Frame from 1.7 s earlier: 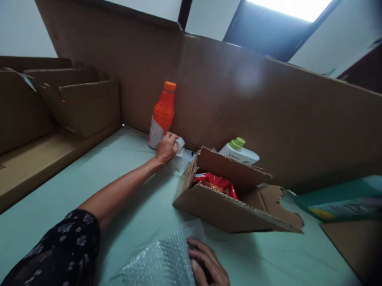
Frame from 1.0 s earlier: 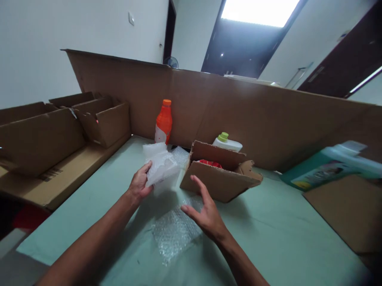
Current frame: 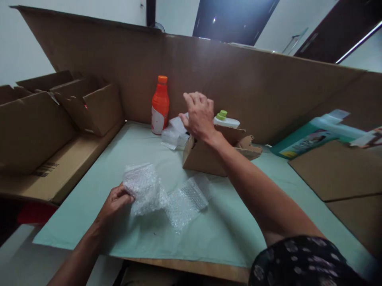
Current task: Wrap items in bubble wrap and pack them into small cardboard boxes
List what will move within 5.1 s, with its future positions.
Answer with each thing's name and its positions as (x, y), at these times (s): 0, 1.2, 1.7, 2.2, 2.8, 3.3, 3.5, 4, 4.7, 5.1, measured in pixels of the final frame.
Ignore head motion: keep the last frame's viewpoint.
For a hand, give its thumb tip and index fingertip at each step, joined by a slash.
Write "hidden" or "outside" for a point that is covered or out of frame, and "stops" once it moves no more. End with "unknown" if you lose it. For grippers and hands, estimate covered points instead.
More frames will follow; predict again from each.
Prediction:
clear bubble wrap sheet: (185, 203) (185, 203) (219, 244) (220, 236) (211, 238) (206, 230) (209, 228) (215, 219) (215, 213) (215, 221)
clear bubble wrap sheet: (143, 189) (197, 207) (237, 250) (243, 243) (223, 238) (214, 230) (216, 231) (225, 226) (224, 219) (221, 226)
long bubble wrap strip: (175, 133) (172, 140) stops
left hand: (133, 198)/(134, 196) (171, 198)/(168, 201) (196, 241)/(196, 218) (197, 246)/(197, 233) (194, 213)/(203, 199) (188, 212)/(203, 206) (178, 248)/(202, 240) (199, 233)/(201, 233) (199, 241)/(207, 225) (194, 218)/(196, 202)
right hand: (179, 111)/(183, 98) (206, 186)/(204, 185) (248, 219)/(247, 209) (236, 202)/(235, 202) (210, 216)/(204, 203) (201, 222)/(196, 206) (213, 248)/(209, 224) (221, 251)/(227, 217) (212, 236)/(202, 229) (211, 242)/(207, 226)

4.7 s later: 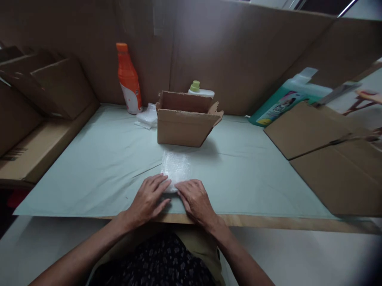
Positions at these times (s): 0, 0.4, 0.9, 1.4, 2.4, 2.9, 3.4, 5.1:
small cardboard box with red packet: (186, 121) (186, 121) (186, 121) (186, 121) (187, 119) (195, 114) (190, 122) outside
clear bubble wrap sheet: (176, 171) (176, 178) (172, 184) (187, 184) (197, 105) (202, 103) stops
clear bubble wrap sheet: (176, 171) (176, 177) (171, 183) (187, 181) (197, 104) (202, 103) stops
left hand: (166, 196)/(172, 183) (165, 181)/(168, 168) (170, 185)/(170, 179) (178, 168)/(179, 145) (170, 126)/(175, 126) (167, 122)/(172, 114) unknown
right hand: (178, 191)/(171, 188) (177, 196)/(175, 184) (179, 189)/(176, 185) (189, 189)/(188, 191) (202, 117)/(204, 116) (202, 116)/(209, 115) (199, 129)/(203, 128) (49, 131)/(56, 112)

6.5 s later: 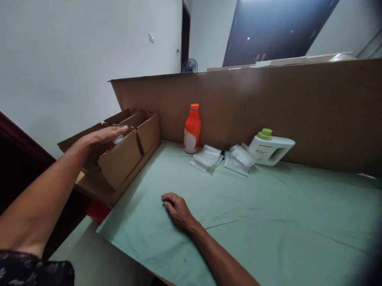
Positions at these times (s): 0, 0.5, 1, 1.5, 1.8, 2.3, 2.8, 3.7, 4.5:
long bubble wrap strip: (207, 158) (207, 158) (207, 158) (207, 158) (207, 158) (207, 158) (207, 158) (209, 159) (240, 269)
small cardboard box with white and purple packs: hidden hidden hidden hidden hidden outside (271, 215) (256, 180) (287, 194)
left hand: (126, 127)/(124, 133) (119, 190)/(123, 186) (158, 224)/(159, 209) (227, 278)/(240, 262) outside outside/(252, 256) (233, 234)/(226, 205) (203, 163)/(206, 162) (245, 273)/(239, 270)
right hand: (167, 204)/(161, 203) (166, 204)/(160, 203) (175, 264)/(171, 248) outside unknown

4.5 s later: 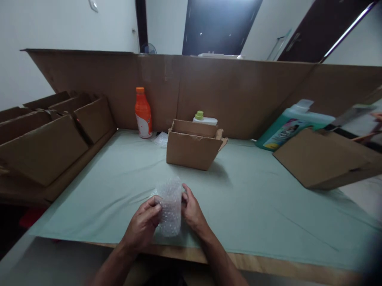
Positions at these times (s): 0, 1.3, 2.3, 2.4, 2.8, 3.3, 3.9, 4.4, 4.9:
long bubble wrap strip: (169, 207) (182, 206) (182, 206) (182, 206) (182, 206) (181, 206) (187, 206) (174, 205) (172, 204)
left hand: (161, 202)/(163, 205) (166, 163)/(161, 148) (174, 144)/(179, 131) (176, 142)/(182, 137) (175, 183)/(181, 168) (137, 204)/(136, 188) (173, 192)/(174, 188) (162, 189)/(158, 180) (157, 193)/(159, 179)
right hand: (169, 204)/(175, 185) (204, 164)/(207, 156) (219, 186)/(216, 180) (217, 192)/(214, 186) (208, 204)/(204, 193) (237, 212)/(237, 206) (206, 202)/(210, 183) (185, 206)/(180, 199) (185, 207)/(180, 201)

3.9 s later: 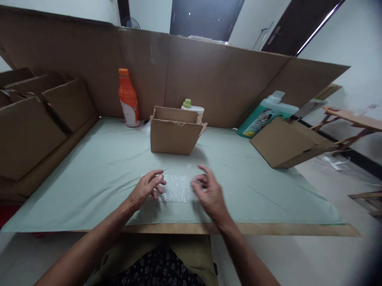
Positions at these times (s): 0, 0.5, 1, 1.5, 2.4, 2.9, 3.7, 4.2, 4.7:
long bubble wrap strip: (176, 188) (164, 189) (163, 188) (166, 187) (168, 191) (178, 111) (179, 121) stops
small cardboard box with white and purple packs: (175, 133) (175, 133) (175, 133) (175, 133) (175, 133) (175, 133) (175, 133) (180, 132) (146, 148)
left hand: (163, 176)/(164, 173) (152, 175)/(148, 168) (148, 180)/(149, 167) (148, 183)/(149, 170) (151, 189)/(156, 185) (164, 114)/(164, 116) (175, 118)/(167, 128) (167, 131)/(159, 121) (130, 167)/(118, 151)
right hand: (193, 183)/(197, 166) (174, 189)/(170, 184) (175, 190)/(170, 185) (185, 189)/(182, 182) (185, 194)/(180, 189) (193, 115)/(192, 118) (182, 115)/(190, 126) (190, 137)/(196, 130) (170, 158)/(176, 147)

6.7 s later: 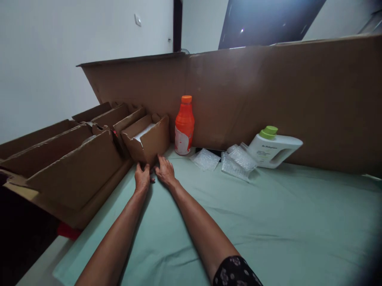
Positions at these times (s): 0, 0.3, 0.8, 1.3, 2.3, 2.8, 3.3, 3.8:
small cardboard box with white carton: outside outside outside outside (278, 224) (278, 205) (278, 212) (265, 203)
small bubble wrap piece: (241, 157) (241, 157) (241, 157) (241, 157) (241, 157) (241, 157) (245, 154) (240, 137)
right hand: (157, 166)/(158, 154) (158, 185)/(158, 181) outside unknown

